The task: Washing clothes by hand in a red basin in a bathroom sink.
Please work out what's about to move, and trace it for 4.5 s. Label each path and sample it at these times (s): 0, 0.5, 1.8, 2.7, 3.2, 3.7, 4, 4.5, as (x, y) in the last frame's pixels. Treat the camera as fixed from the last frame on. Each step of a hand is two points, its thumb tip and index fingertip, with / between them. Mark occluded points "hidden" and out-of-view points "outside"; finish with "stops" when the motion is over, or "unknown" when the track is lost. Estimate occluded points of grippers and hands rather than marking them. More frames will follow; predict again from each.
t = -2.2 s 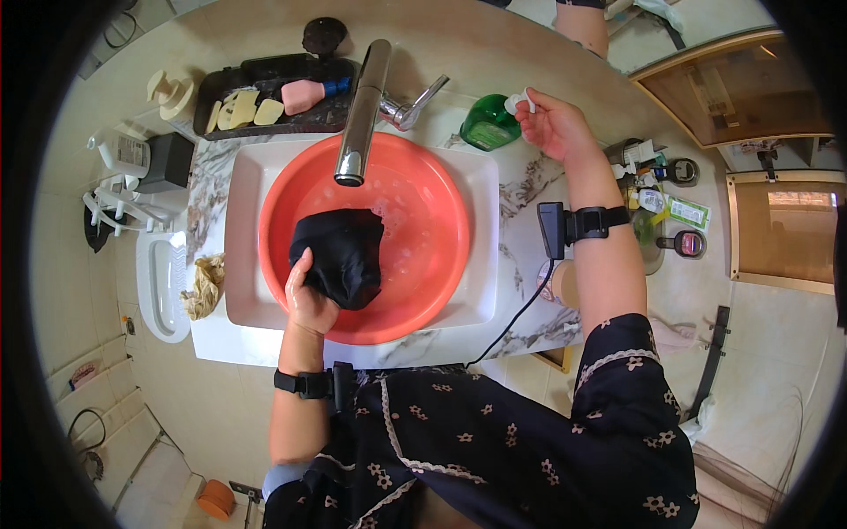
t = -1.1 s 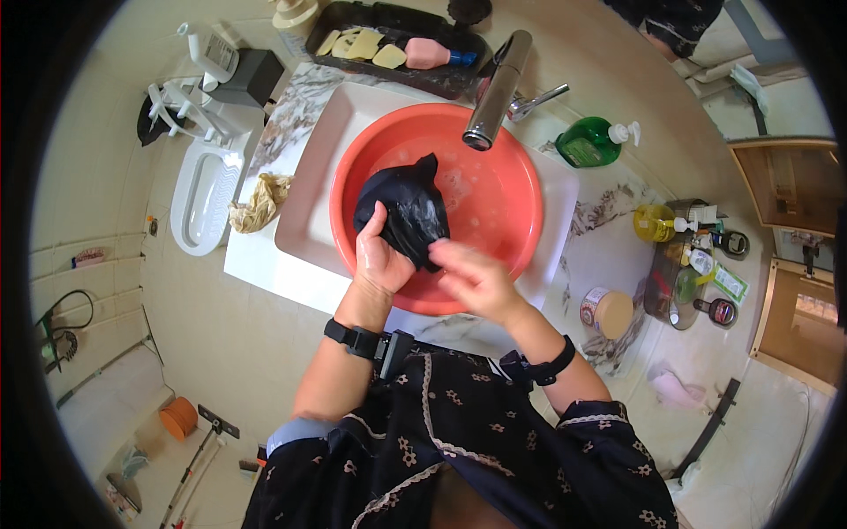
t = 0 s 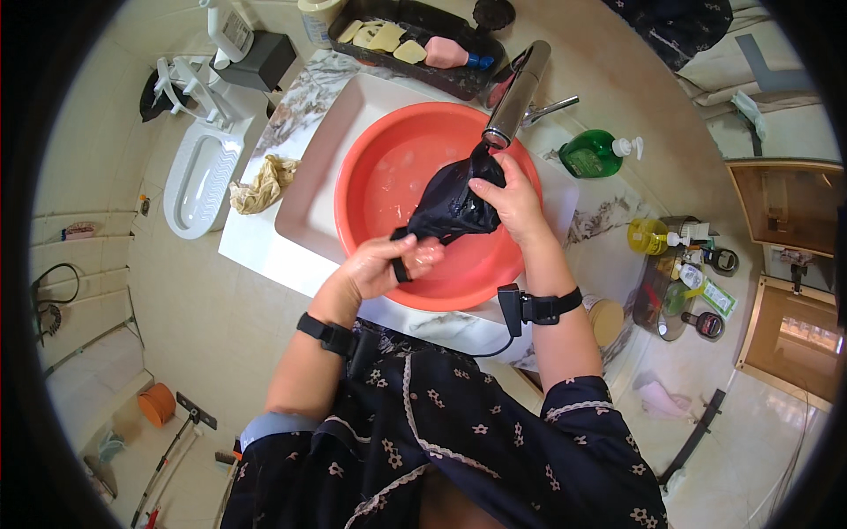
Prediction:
black bra: (457, 202) (442, 210) (426, 203) (441, 207) (434, 204) (432, 182) (417, 202) (428, 205)
left hand: (412, 229)/(432, 235) (414, 186)/(459, 202) (403, 199)/(429, 194) (416, 193)/(453, 190) (411, 189)/(446, 184) (395, 191)/(444, 186) (389, 189)/(430, 180) (428, 214)/(443, 210)
right hand: (473, 175)/(480, 159) (420, 251)/(417, 242) (493, 209)/(482, 198) (643, 144)/(622, 153) (632, 138)/(621, 151) (410, 249)/(420, 202) (468, 254)/(459, 226) (469, 210)/(475, 195)

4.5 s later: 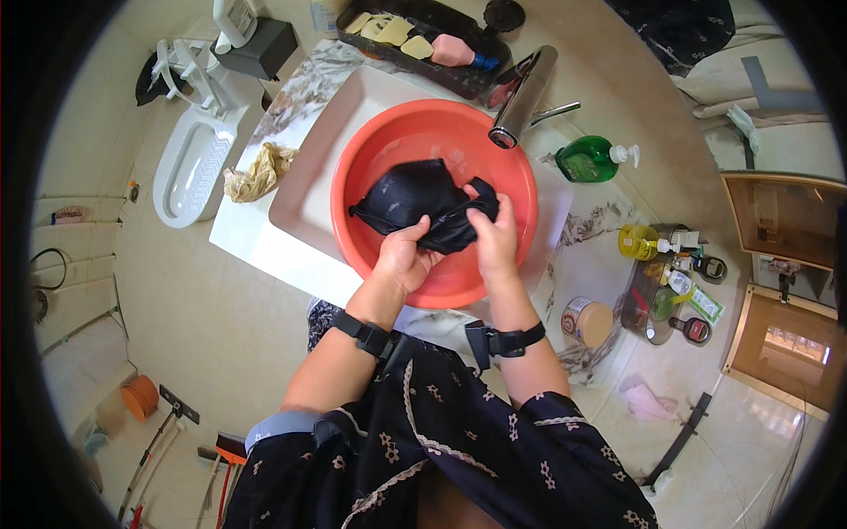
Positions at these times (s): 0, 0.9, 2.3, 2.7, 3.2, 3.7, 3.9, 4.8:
black bra: (423, 202) (415, 209) (438, 211) (446, 207) (422, 216) (437, 224) (428, 225) (437, 225)
left hand: (423, 212)/(437, 209) (412, 206)/(441, 201) (402, 203)/(402, 192) (426, 189)/(434, 183) (413, 207)/(424, 199) (415, 198)/(427, 199) (398, 200)/(401, 196) (404, 181)/(421, 186)
right hand: (464, 209)/(470, 195) (427, 181)/(437, 188) (466, 182)/(451, 180) (448, 238)/(485, 194) (434, 236)/(436, 201) (455, 174)/(448, 182) (429, 224)/(436, 199) (458, 203)/(447, 184)

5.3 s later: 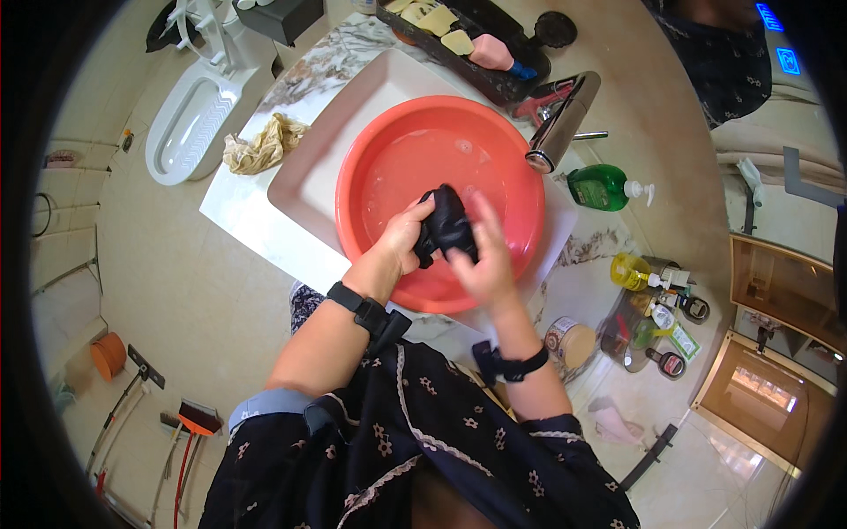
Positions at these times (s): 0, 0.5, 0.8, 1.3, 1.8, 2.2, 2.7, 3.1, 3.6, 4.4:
black bra: (445, 226) (452, 224) (435, 206) (438, 216) (441, 218) (469, 215) (440, 243) (434, 232) (449, 242) (451, 211)
left hand: (428, 194)/(444, 204) (428, 193)/(445, 202) (431, 195)/(445, 199) (434, 199)/(446, 208) (437, 200)/(446, 196) (412, 188)/(427, 195) (432, 212)/(446, 222) (433, 195)/(443, 200) (425, 193)/(443, 205) (421, 189)/(448, 197)
right hand: (454, 242)/(462, 219) (469, 189)/(477, 173) (434, 198)/(442, 186) (436, 212)/(445, 206) (437, 217)/(445, 199) (522, 192)/(516, 177) (481, 214)/(484, 187) (437, 243)/(457, 231) (472, 191)/(469, 186) (453, 230)/(467, 195)

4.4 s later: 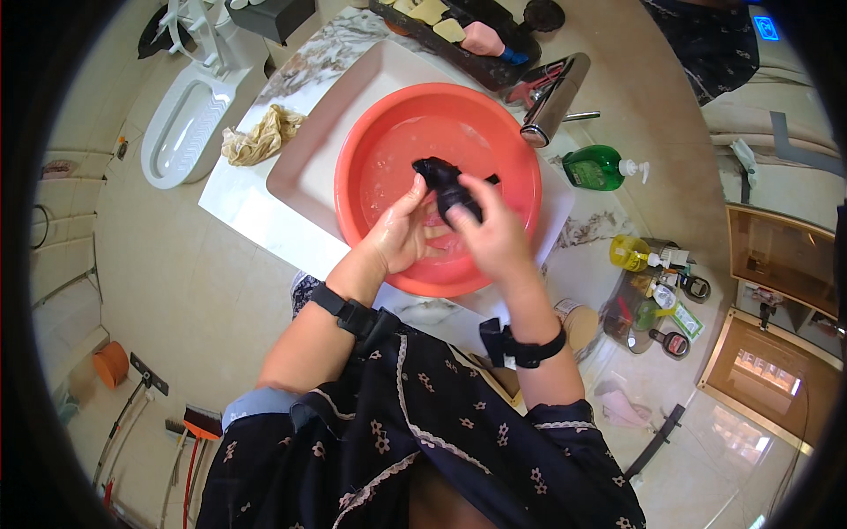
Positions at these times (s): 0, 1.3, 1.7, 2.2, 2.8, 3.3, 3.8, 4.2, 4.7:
black bra: (450, 193) (434, 209) (406, 201) (427, 204) (408, 210) (435, 206) (426, 215) (421, 191) (418, 203)
left hand: (419, 171)/(446, 180) (421, 182)/(436, 187) (384, 208)/(402, 184) (402, 204)/(422, 186) (402, 190)/(418, 193) (412, 171)/(416, 174) (419, 178)/(427, 184) (411, 192)/(399, 171) (402, 170)/(423, 180)
right hand: (453, 211)/(465, 177) (470, 163)/(453, 161) (488, 184)/(485, 184) (478, 161)/(465, 156) (402, 231)/(416, 216) (460, 193)/(467, 165) (431, 175)/(440, 177) (430, 193)/(448, 161) (416, 197)/(429, 170)

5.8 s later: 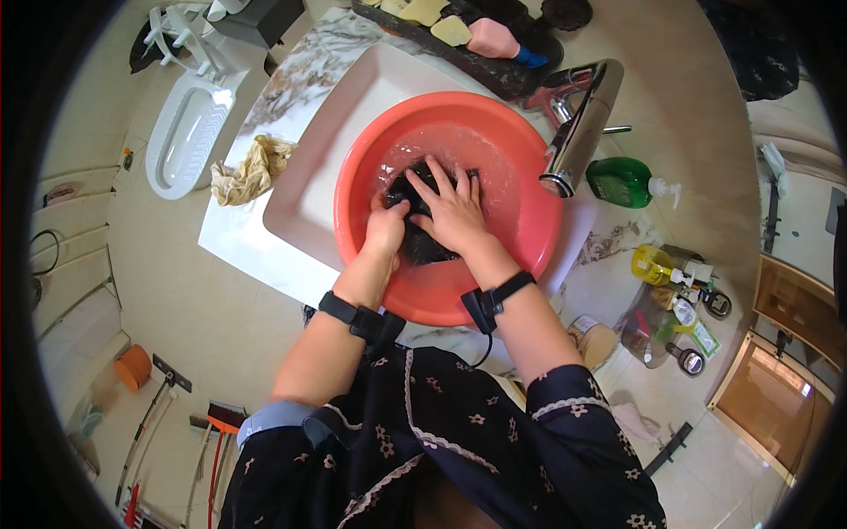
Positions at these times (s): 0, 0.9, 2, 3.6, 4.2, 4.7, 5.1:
black bra: (423, 209) (448, 235) (412, 197) (448, 212) (459, 219) (436, 220) (444, 214)
left hand: (407, 197)/(392, 186) (438, 187)/(450, 196) (401, 171)/(412, 174) (424, 196)/(447, 195) (430, 174)/(421, 172) (419, 205)/(402, 186) (435, 189)/(443, 183)
right hand: (421, 211)/(423, 165) (456, 192)/(450, 187) (406, 195)/(422, 173) (476, 220)/(483, 202) (511, 186)/(506, 186) (455, 186)/(469, 171) (432, 221)/(452, 193)

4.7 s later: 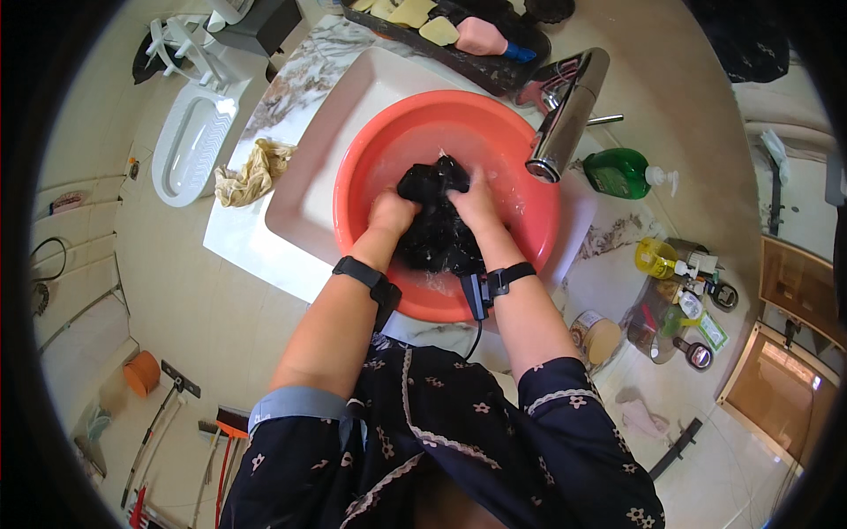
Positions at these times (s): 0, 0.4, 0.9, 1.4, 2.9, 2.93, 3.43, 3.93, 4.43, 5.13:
left hand: (417, 205)/(401, 187) (431, 187)/(439, 181) (433, 187)/(447, 195) (414, 193)/(405, 188) (408, 186)/(401, 184) (407, 188)/(401, 187) (415, 192)/(428, 196) (433, 197)/(448, 201) (402, 184)/(397, 180) (440, 195)/(452, 198)
right hand: (452, 185)/(466, 170) (429, 219)/(448, 190) (443, 192)/(449, 187) (466, 181)/(474, 165) (433, 209)/(440, 181) (439, 201)/(447, 174) (410, 218)/(426, 188) (442, 184)/(443, 188) (439, 198)/(442, 170) (435, 200)/(446, 191)

